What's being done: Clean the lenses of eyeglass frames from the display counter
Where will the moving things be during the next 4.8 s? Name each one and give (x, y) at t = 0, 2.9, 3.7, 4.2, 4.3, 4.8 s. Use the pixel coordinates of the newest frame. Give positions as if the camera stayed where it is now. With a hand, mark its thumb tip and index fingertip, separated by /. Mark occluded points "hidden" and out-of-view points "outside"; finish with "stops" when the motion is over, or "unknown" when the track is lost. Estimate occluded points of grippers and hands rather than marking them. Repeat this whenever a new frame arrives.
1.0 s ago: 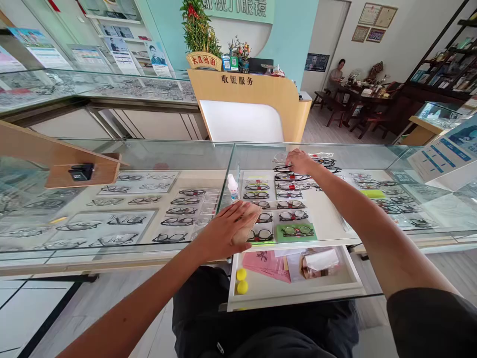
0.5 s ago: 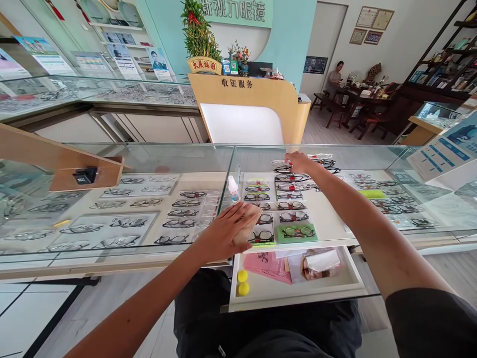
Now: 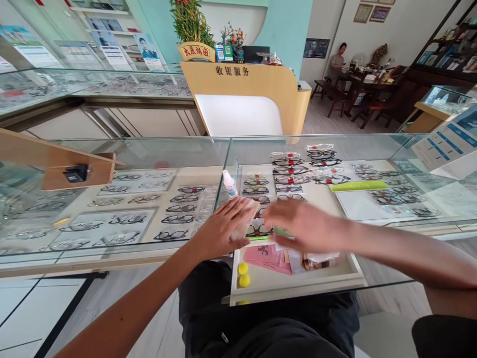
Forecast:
bunch of clear and black eyeglasses: hidden (287, 197) (286, 282) (278, 154) (277, 142) (279, 148)
right hand: (272, 236)/(268, 234) (278, 197)/(276, 190) (303, 274)/(287, 279) unknown

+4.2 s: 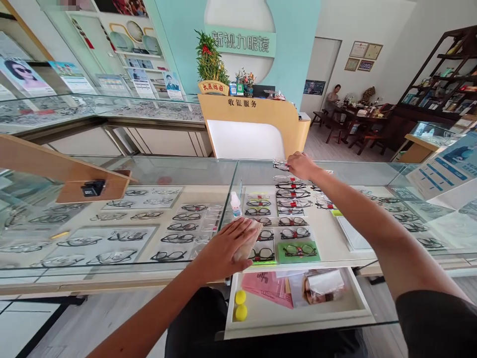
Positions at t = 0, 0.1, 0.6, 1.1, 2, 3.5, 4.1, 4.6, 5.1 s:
beige cleaning cloth: (250, 240) (250, 240) (250, 240) (247, 245) (250, 250) (179, 231) (175, 234) stops
bunch of clear and black eyeglasses: (284, 178) (283, 167) (284, 172) (284, 174) (287, 172) stops
bunch of dark red-tagged eyeglasses: (300, 250) (300, 250) (300, 250) (300, 250) (300, 250) (300, 250) (296, 249) (293, 236) (293, 233)
left hand: (252, 264)/(258, 228) (252, 264)/(257, 228) (252, 265)/(258, 229) (253, 266)/(258, 229) (237, 242)/(240, 248) (167, 222)/(160, 213) (205, 236)/(187, 219) (204, 236)/(188, 218) (208, 235)/(193, 214)

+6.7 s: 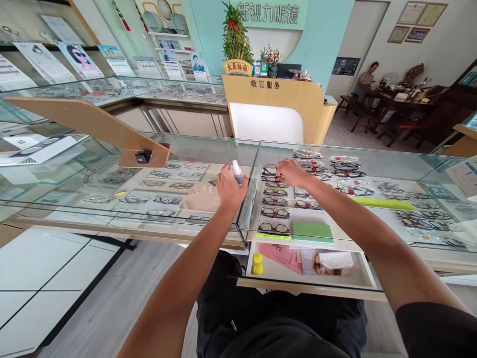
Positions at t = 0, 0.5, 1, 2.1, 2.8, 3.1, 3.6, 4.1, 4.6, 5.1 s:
bunch of thin dark eyeglasses: (307, 201) (307, 201) (307, 201) (311, 201) (313, 203) (310, 199) (312, 197) (322, 211) (318, 256) (331, 209)
left hand: (243, 177)/(230, 166) (243, 178)/(230, 167) (300, 224)/(298, 226) (306, 205)/(306, 203) (310, 206)/(309, 207) (307, 203)/(306, 204) (310, 202)/(308, 202) (319, 217)/(318, 218) (312, 266)/(307, 263) (320, 219)/(313, 218)
right hand: (279, 178)/(278, 178) (277, 177)/(276, 172) (352, 186)/(349, 184) (366, 190)/(364, 188) (366, 190)/(363, 188) (364, 190)/(361, 188) stops

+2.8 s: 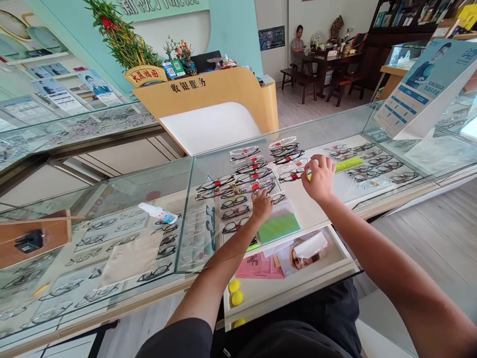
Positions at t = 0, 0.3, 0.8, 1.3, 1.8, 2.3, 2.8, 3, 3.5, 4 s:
bunch of thin dark eyeglasses: (274, 198) (271, 195) (272, 191) (282, 204) (282, 261) (261, 219) (210, 171) stops
left hand: (272, 202)/(272, 203) (270, 200)/(270, 200) (273, 197)/(272, 197) (282, 211)/(282, 211) (279, 274)/(274, 272) (255, 235)/(250, 236) (215, 179)/(207, 177) (217, 179)/(209, 176) (213, 178)/(209, 176) (216, 175)/(211, 176)

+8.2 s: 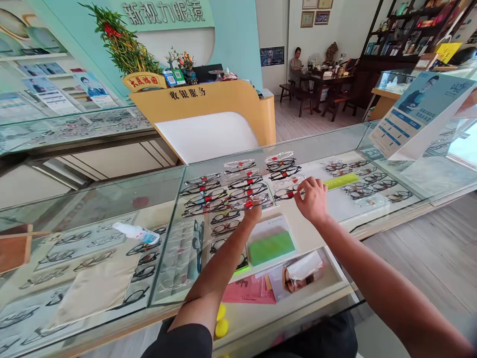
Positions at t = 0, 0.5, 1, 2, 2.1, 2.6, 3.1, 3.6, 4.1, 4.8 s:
black round eyeglasses: hidden (273, 236) (270, 307) (205, 160) (204, 161) (204, 167) (203, 169) (205, 165) (207, 169) (205, 172)

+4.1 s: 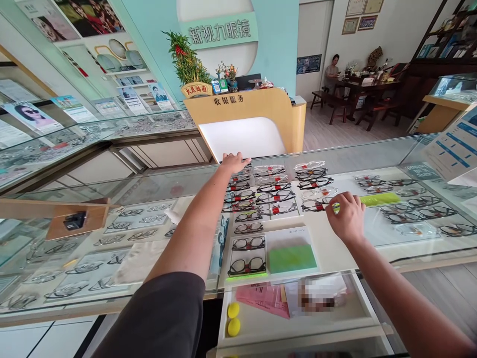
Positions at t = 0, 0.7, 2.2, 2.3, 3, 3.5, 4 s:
small white spray bottle: (172, 215) (172, 215) (172, 215) (172, 215) (172, 215) (172, 215) (178, 224)
bunch of black and maroon eyeglasses: (247, 255) (247, 255) (256, 251) (256, 252) (262, 276) outside outside
left hand: (251, 159)/(242, 161) (252, 154)/(253, 153) (251, 262)/(249, 261) (251, 261)/(249, 260) (253, 289)/(253, 284) outside outside
right hand: (331, 205)/(330, 206) (332, 205)/(332, 207) (331, 208)/(331, 207) (330, 208)/(330, 207) (329, 209)/(330, 209) (316, 216)/(317, 215) (166, 239)/(180, 212)

